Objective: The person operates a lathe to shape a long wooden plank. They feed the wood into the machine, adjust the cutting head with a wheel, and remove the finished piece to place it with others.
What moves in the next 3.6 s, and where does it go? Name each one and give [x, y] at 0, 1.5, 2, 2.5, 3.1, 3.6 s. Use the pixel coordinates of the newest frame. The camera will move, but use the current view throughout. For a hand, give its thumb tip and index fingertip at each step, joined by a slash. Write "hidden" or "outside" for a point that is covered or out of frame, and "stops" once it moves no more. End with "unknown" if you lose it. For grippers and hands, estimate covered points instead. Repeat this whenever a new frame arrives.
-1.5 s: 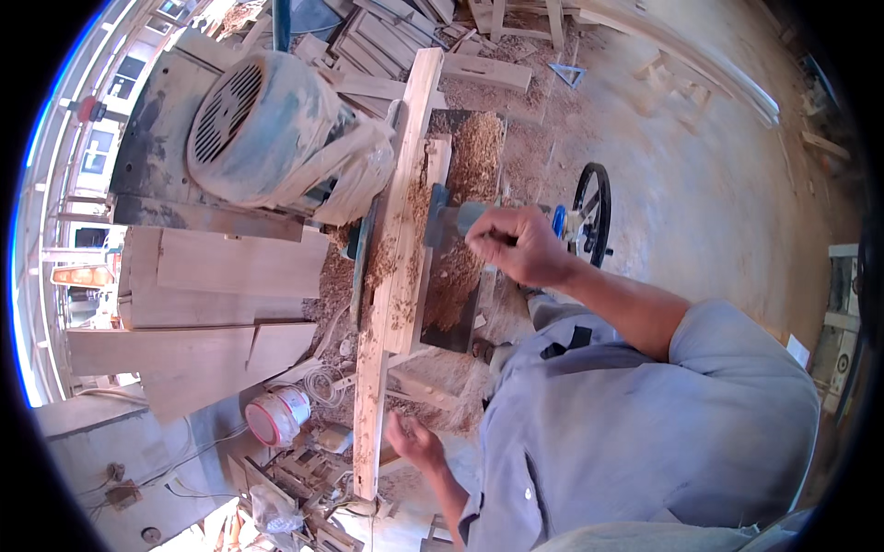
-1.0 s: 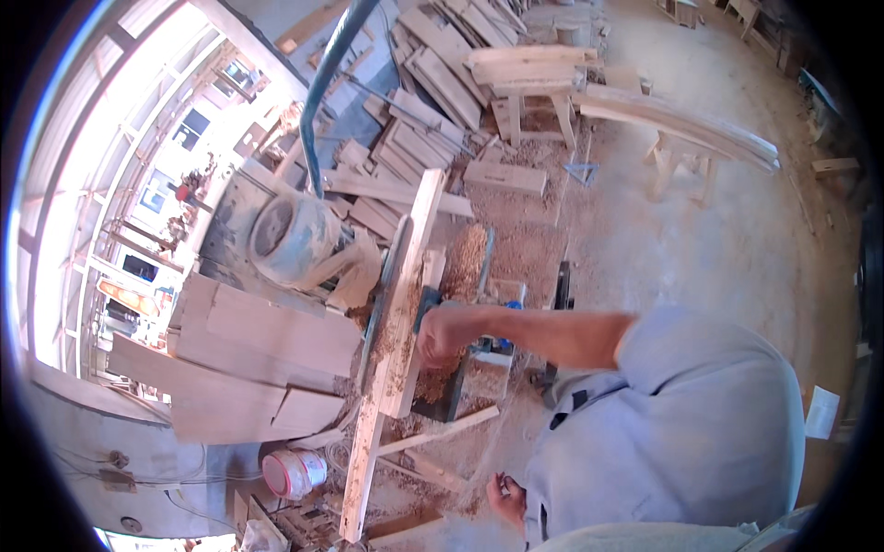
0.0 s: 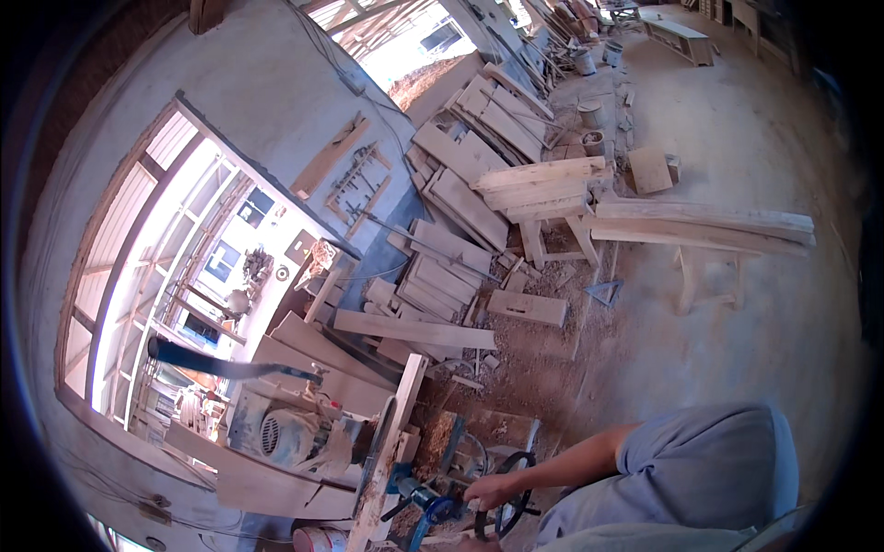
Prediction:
black handwheel: [507, 497] [541, 477] [537, 485] [540, 489] stops
long teal feed lever: [228, 368] hidden hidden [354, 400] [353, 409] [353, 418]
left hand: [480, 526]/[484, 521] [517, 516]/[519, 515] [511, 526]/[509, 525] stops

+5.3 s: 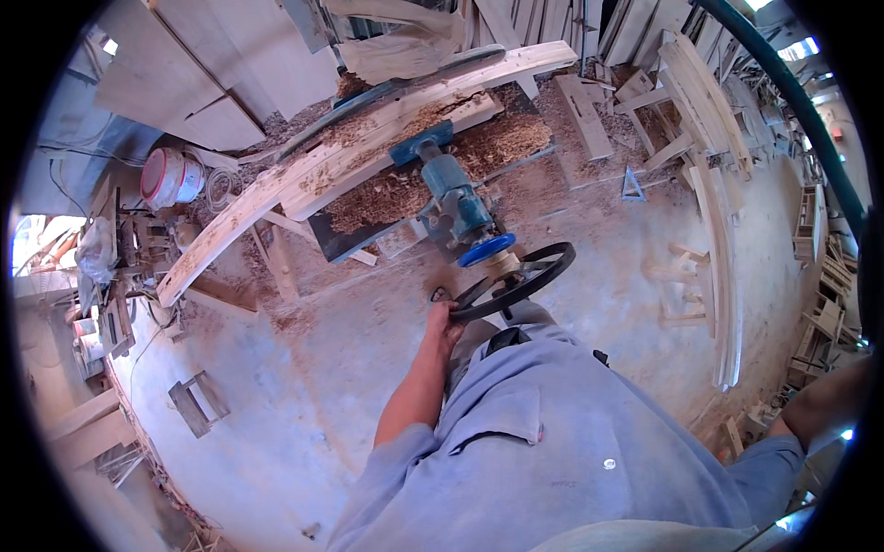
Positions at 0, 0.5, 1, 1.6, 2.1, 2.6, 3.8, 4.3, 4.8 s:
long teal feed lever: hidden hidden [766, 134] [687, 144] [579, 122] hidden [775, 126] [596, 108] [607, 109]

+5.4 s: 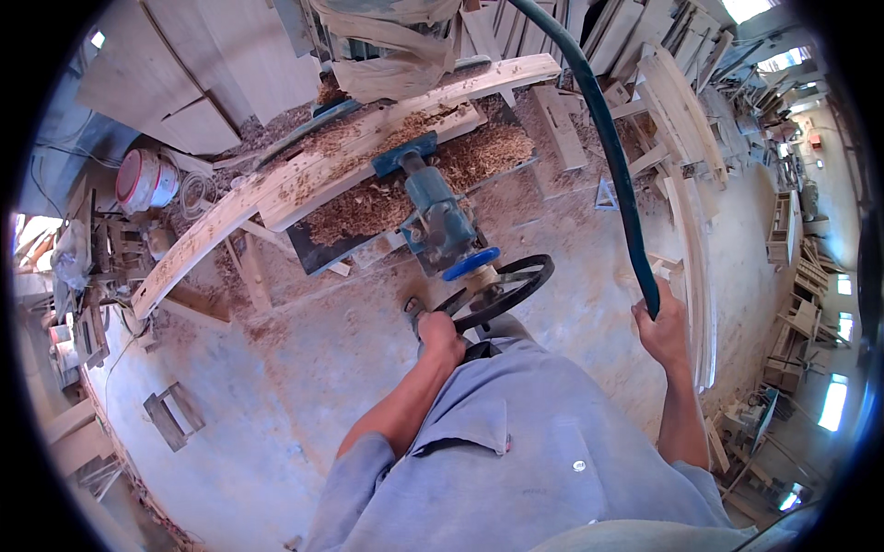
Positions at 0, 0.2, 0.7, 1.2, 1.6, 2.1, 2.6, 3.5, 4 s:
long teal feed lever: [605, 127] [677, 140] [690, 156] [551, 122] [634, 154] [601, 147] [652, 154] [583, 133] [549, 121]
left hand: [441, 317]/[440, 308] [437, 314]/[436, 308] [430, 311]/[425, 308] [431, 306]/[428, 299] [426, 312]/[421, 308] [429, 307]/[429, 301] [429, 312]/[422, 307] [437, 304]/[430, 296] [432, 309]/[426, 301]
right hand: [646, 312]/[651, 280] [736, 311]/[745, 267] [747, 322]/[755, 262] [585, 288]/[594, 260] [668, 312]/[682, 268] [637, 316]/[653, 269] [692, 318]/[706, 269] [612, 303]/[622, 280] [579, 285]/[585, 266]

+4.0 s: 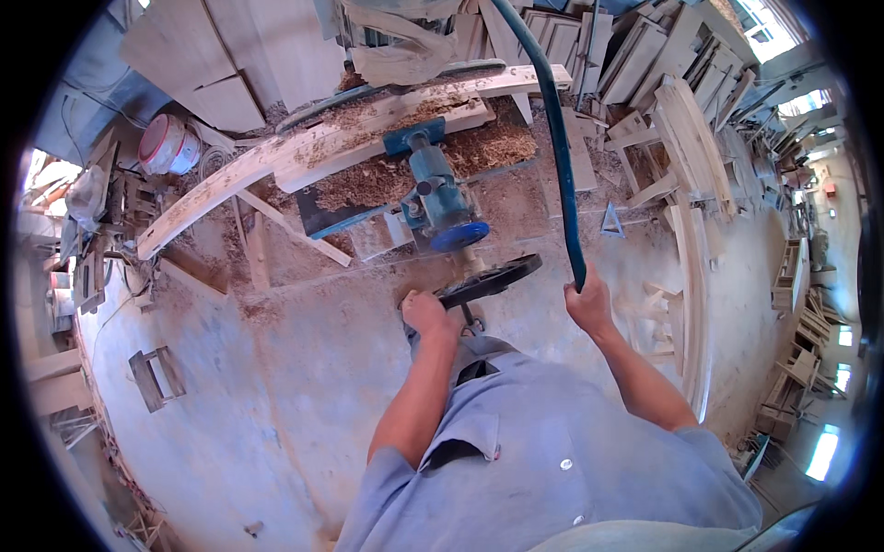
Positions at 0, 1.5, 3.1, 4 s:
metal clamp handle: [424, 186] [424, 186] [424, 186] [435, 166]
left hand: [424, 294]/[420, 286] [420, 291]/[417, 288] [395, 307]/[402, 306] [227, 194]/[227, 182]

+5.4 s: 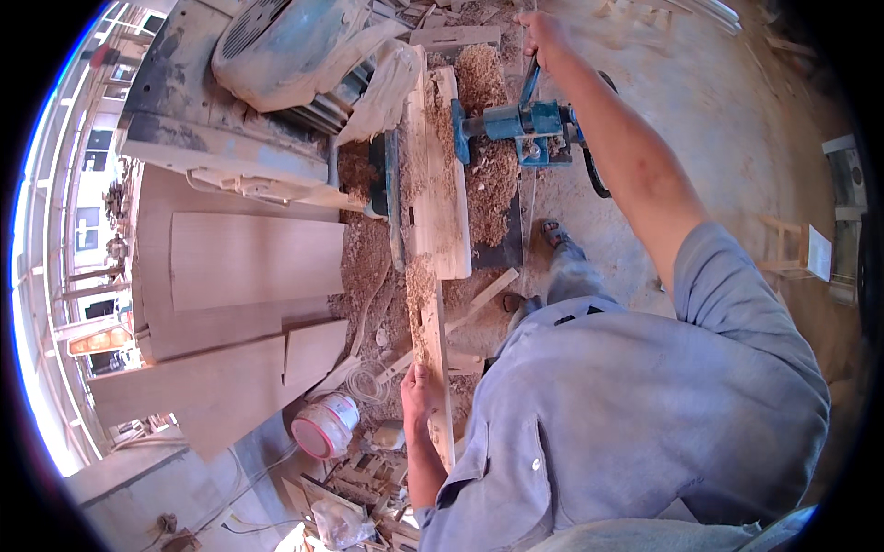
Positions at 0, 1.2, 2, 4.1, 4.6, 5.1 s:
metal clamp handle: [529, 80] [518, 110] [522, 112] [545, 109] stops
left hand: [420, 363]/[428, 365] [588, 330]/[578, 322] [572, 241]/[571, 241] [596, 200]/[592, 200] stops
right hand: [517, 18]/[515, 22] [503, 115]/[502, 121] [506, 142]/[502, 142] unknown

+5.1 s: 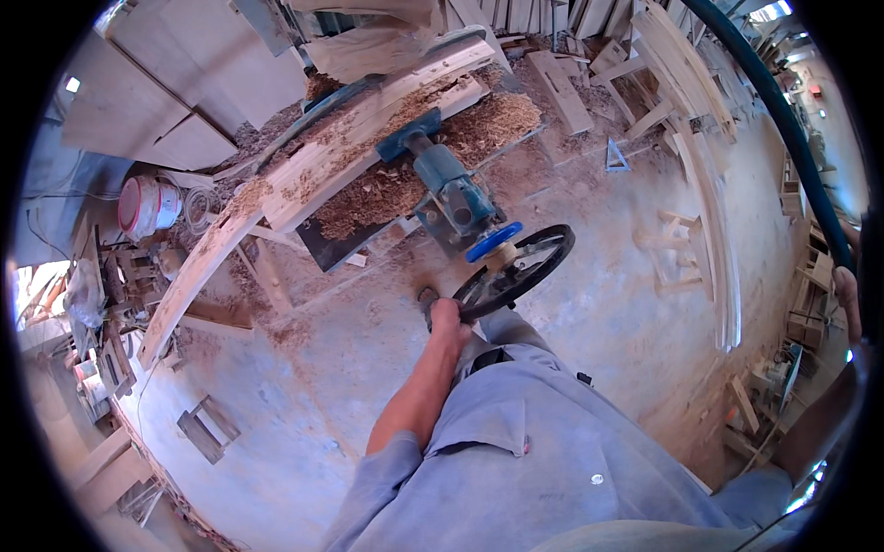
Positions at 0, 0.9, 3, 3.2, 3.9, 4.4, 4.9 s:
long teal feed lever: [780, 108] [765, 118] hidden [780, 139] [700, 124] [593, 93] hidden
right hand: [836, 267]/[839, 225] [820, 275]/[823, 234] unknown

